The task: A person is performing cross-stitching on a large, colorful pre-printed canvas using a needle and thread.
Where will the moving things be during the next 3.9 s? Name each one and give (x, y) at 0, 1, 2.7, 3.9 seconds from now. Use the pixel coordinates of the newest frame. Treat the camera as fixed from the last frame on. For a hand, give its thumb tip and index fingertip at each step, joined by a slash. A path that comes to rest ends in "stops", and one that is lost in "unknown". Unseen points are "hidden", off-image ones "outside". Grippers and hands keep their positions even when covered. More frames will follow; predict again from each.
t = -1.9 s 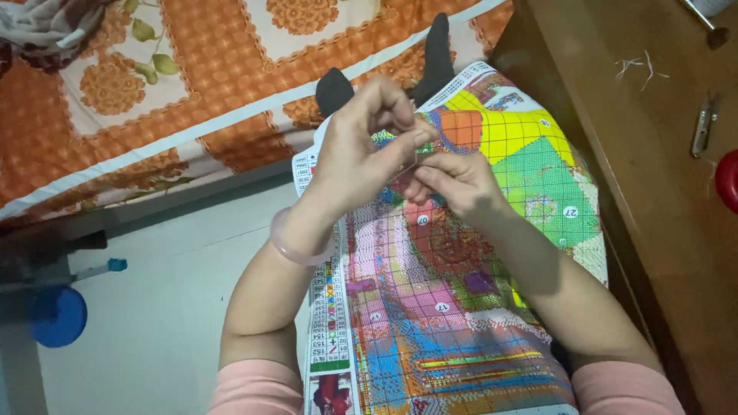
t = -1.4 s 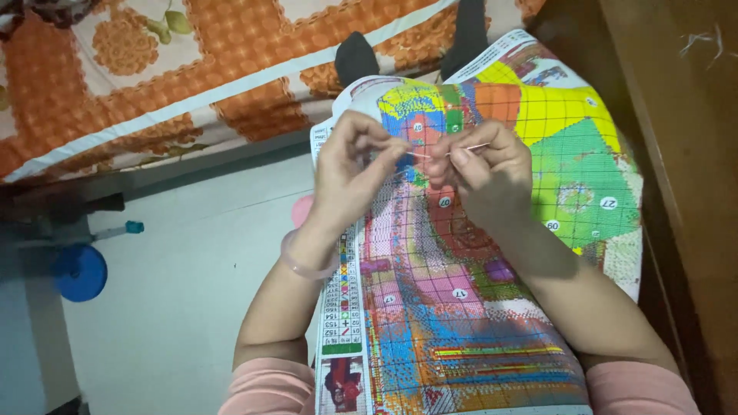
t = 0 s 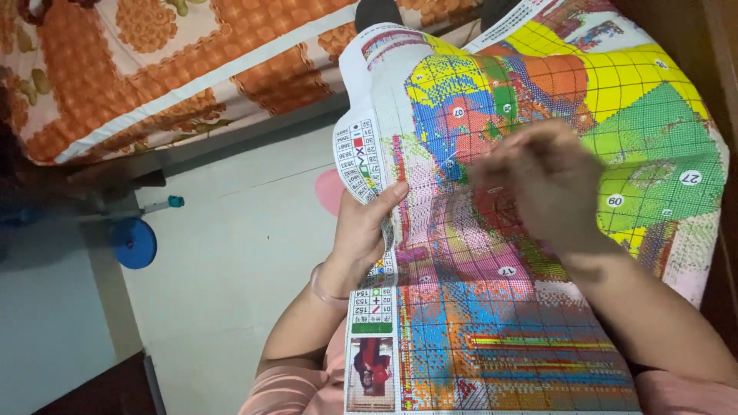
needle with pale pink thread: (487, 152) (446, 188) (448, 177) (440, 193)
left hand: (409, 186)/(396, 156) (431, 184)/(410, 157) unknown
right hand: (505, 149)/(504, 149) (461, 186)/(449, 184) (469, 175)/(461, 174) (451, 194)/(443, 195)

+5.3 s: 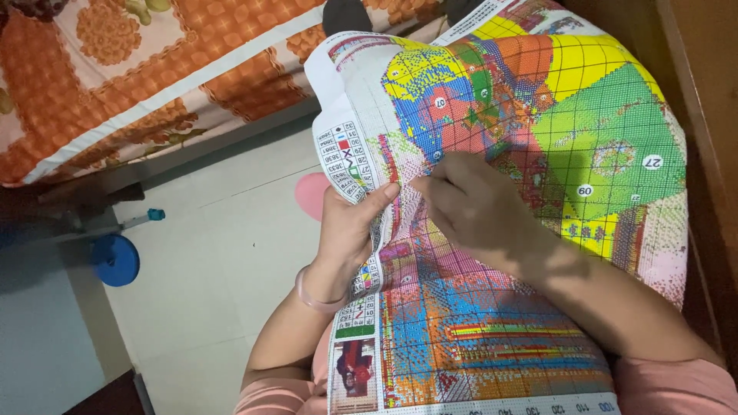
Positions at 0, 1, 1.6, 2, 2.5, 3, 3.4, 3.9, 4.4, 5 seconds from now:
needle with pale pink thread: (412, 182) (417, 183) (415, 185) (416, 186) (408, 183) (404, 186) (404, 190) (462, 201) (437, 181) (412, 186)
right hand: (417, 190)/(417, 188) (433, 176)/(418, 178) (434, 180)/(420, 178) (431, 184)/(421, 181) (408, 186)/(412, 180) (415, 182)/(406, 196) (417, 188)/(406, 196) (506, 198)/(488, 224) (447, 176)/(437, 175) (427, 190)/(415, 186)

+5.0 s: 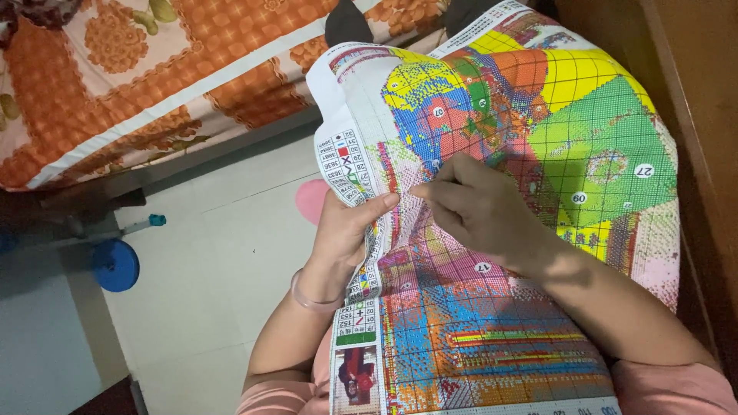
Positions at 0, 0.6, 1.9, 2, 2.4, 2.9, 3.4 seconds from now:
needle with pale pink thread: (412, 193) (415, 193) (406, 197) (430, 210) (477, 229) (424, 170) (404, 171)
left hand: (408, 194)/(390, 170) (409, 194)/(392, 168) (409, 192)/(393, 167) (411, 194)/(394, 169) (395, 195)/(385, 165) (340, 168)/(312, 146) (416, 181)/(399, 171)
right hand: (426, 196)/(414, 192) (427, 191)/(416, 189) (404, 202)/(410, 208) (443, 199)/(426, 199) (517, 221)/(488, 245) (435, 149)/(426, 149) (412, 151)/(408, 154)

